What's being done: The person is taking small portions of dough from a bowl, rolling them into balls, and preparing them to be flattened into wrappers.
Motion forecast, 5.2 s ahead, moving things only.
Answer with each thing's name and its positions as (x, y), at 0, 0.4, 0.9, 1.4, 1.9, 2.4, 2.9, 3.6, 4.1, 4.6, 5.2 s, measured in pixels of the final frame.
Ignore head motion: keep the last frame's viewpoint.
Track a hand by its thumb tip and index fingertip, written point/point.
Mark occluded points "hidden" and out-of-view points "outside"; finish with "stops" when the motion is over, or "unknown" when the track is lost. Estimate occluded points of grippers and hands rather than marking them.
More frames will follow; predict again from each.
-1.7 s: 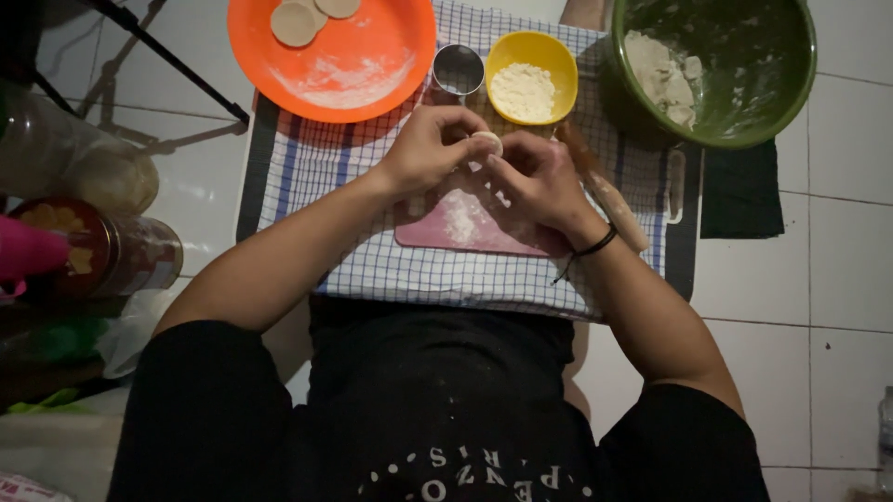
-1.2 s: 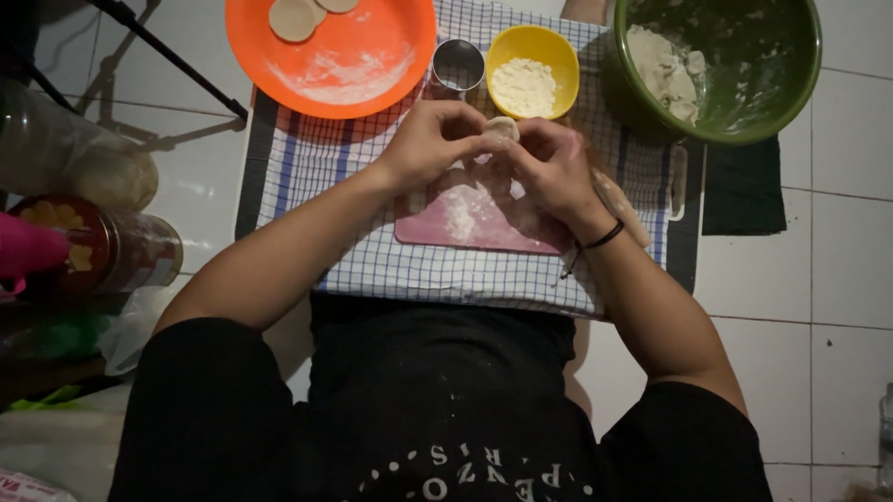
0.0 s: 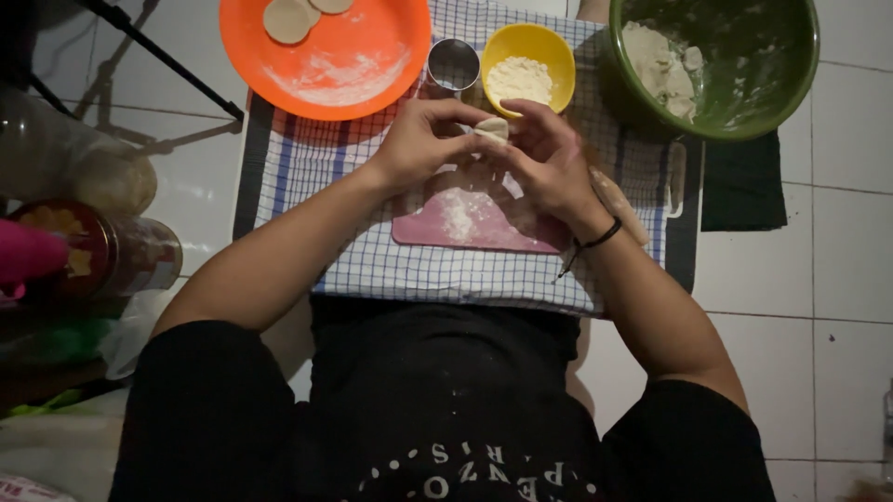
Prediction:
left hand: (500, 151)/(500, 120) (488, 141)/(490, 122) (488, 139)/(488, 127) (492, 137)/(492, 124) (490, 138)/(490, 127) (491, 138)/(489, 128) (491, 140)/(488, 127) (492, 140)/(489, 129) (491, 139)/(487, 126) (490, 135)/(492, 133) (490, 158)/(487, 148)
right hand: (490, 148)/(501, 101) (489, 145)/(493, 126) (490, 146)/(492, 135) (487, 145)/(491, 132) (490, 145)/(493, 130) (492, 145)/(493, 132) (494, 144)/(495, 131) (496, 144)/(496, 132) (491, 147)/(495, 127) (497, 148)/(496, 140) (488, 165)/(491, 161)

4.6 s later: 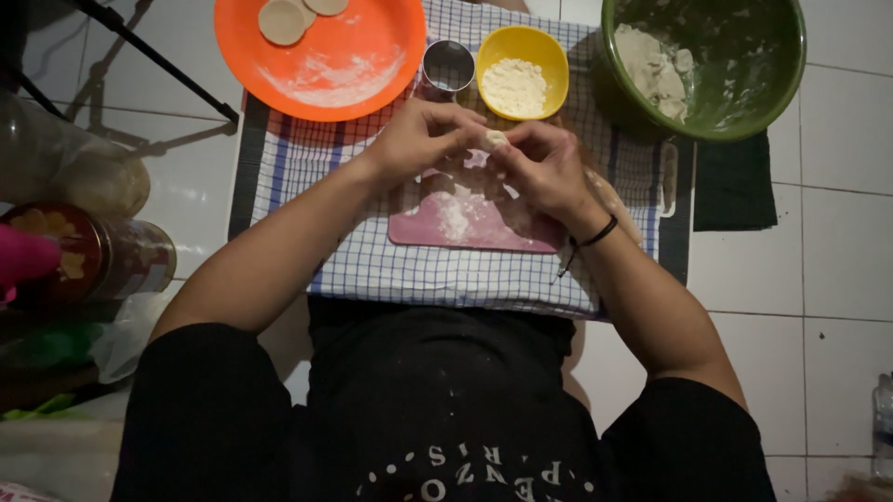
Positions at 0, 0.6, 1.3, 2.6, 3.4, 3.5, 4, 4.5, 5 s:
small piece of dough: (495, 139) (488, 147) (486, 134) (483, 136) (480, 143) (478, 143) (477, 138) (481, 133) (484, 134)
left hand: (486, 136)/(488, 134) (487, 159)/(483, 149) (476, 132)/(478, 129) (484, 151)/(481, 133) (484, 156)/(484, 145) (486, 160)/(482, 147) (481, 152)/(475, 134) (492, 151)/(488, 133) (487, 160)/(488, 121)
right hand: (493, 149)/(492, 141) (484, 166)/(487, 162) (493, 157)/(484, 132) (497, 139)/(498, 125) (485, 147)/(485, 138) (484, 144)/(485, 141) (482, 146)/(483, 131) (491, 139)/(487, 132) (490, 138)/(488, 122)

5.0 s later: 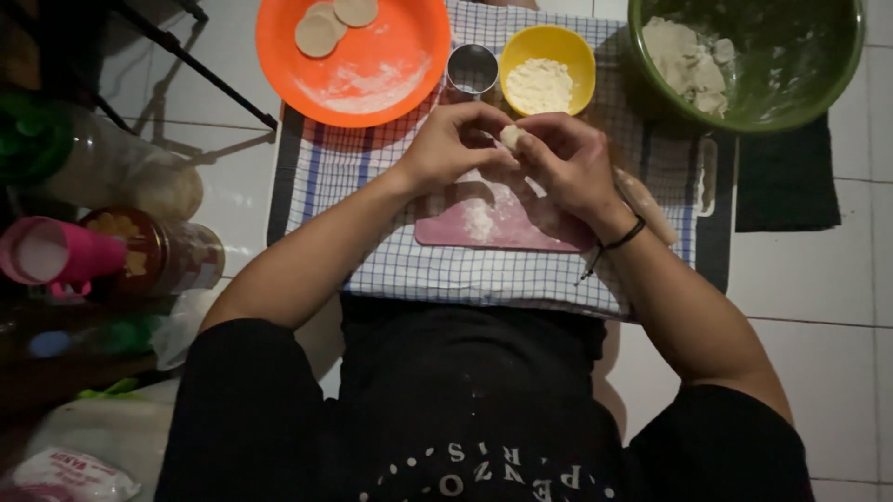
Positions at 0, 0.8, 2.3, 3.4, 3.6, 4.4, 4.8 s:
small piece of dough: (511, 137) (515, 135) (514, 144) (506, 136) (512, 146) (522, 90) (542, 82)
left hand: (514, 163)/(515, 123) (518, 143)/(520, 110) (502, 159)/(508, 132) (508, 149)/(512, 133) (517, 169)/(528, 140) (519, 101)/(518, 85) (534, 91)/(535, 86)
right hand: (517, 141)/(514, 125) (512, 154)/(518, 125) (522, 154)/(511, 138) (519, 152)/(507, 140) (519, 154)/(509, 144) (513, 163)/(514, 178) (513, 168)/(513, 175)

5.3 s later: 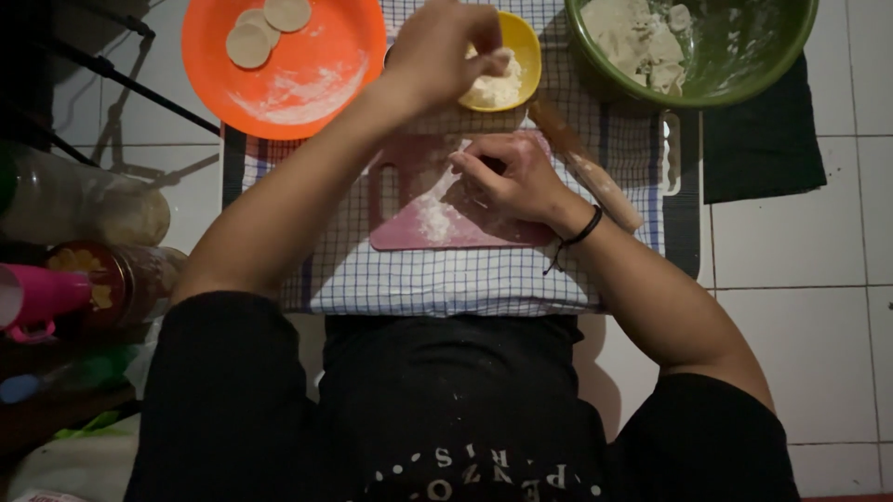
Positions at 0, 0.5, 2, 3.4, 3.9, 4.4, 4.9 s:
small piece of dough: (500, 60) (440, 143) (453, 155) (453, 153) (464, 153) (455, 135) (467, 139)
left hand: (502, 66)/(485, 55) (448, 154)/(436, 134) (453, 173)/(455, 153) (455, 165)/(461, 149) (450, 159)/(460, 150) (437, 145)/(433, 143) (427, 121)/(432, 132)
right hand: (458, 162)/(461, 175) (445, 177)/(447, 159) (455, 163)/(448, 159) (458, 163)/(443, 154) (455, 164)/(447, 157) (460, 139)/(437, 130) (464, 149)/(450, 136)

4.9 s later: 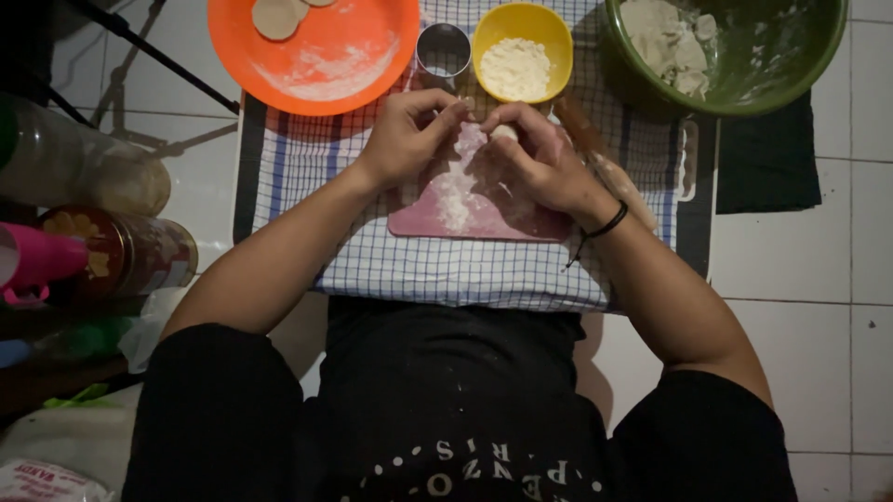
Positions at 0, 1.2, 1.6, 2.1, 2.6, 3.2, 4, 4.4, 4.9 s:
small piece of dough: (504, 134) hidden hidden hidden hidden (507, 154) (504, 155) stops
right hand: (500, 144)/(487, 130) (504, 140)/(518, 181) (489, 157)/(477, 145) (490, 154)/(483, 147) (489, 156)/(482, 143) (487, 158)/(489, 157) (489, 162)/(487, 156) (489, 157)/(481, 149) (486, 161)/(481, 156)

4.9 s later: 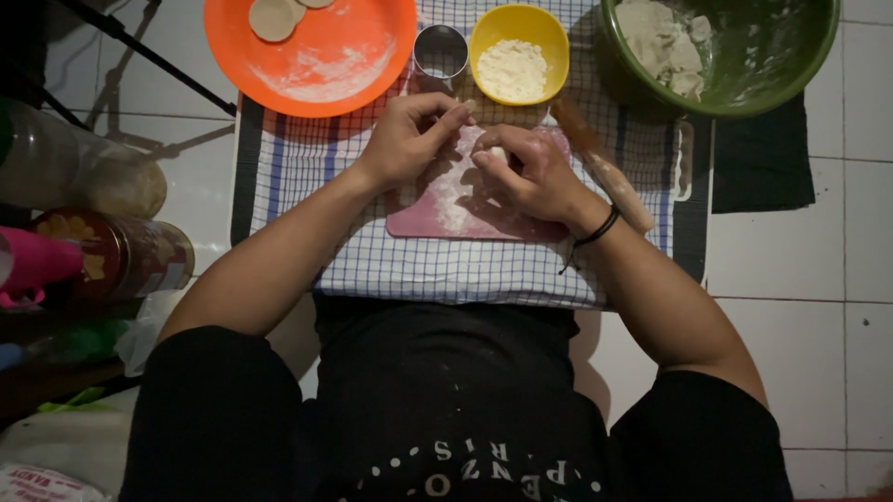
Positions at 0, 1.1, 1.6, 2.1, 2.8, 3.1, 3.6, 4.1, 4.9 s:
left hand: (466, 116)/(470, 130) (466, 115)/(472, 128) (466, 115)/(471, 128) (467, 117)/(471, 127) (468, 121)/(471, 129) (469, 119)/(472, 130) (468, 120)/(473, 129) (469, 123)/(473, 128) (480, 136)/(478, 135)

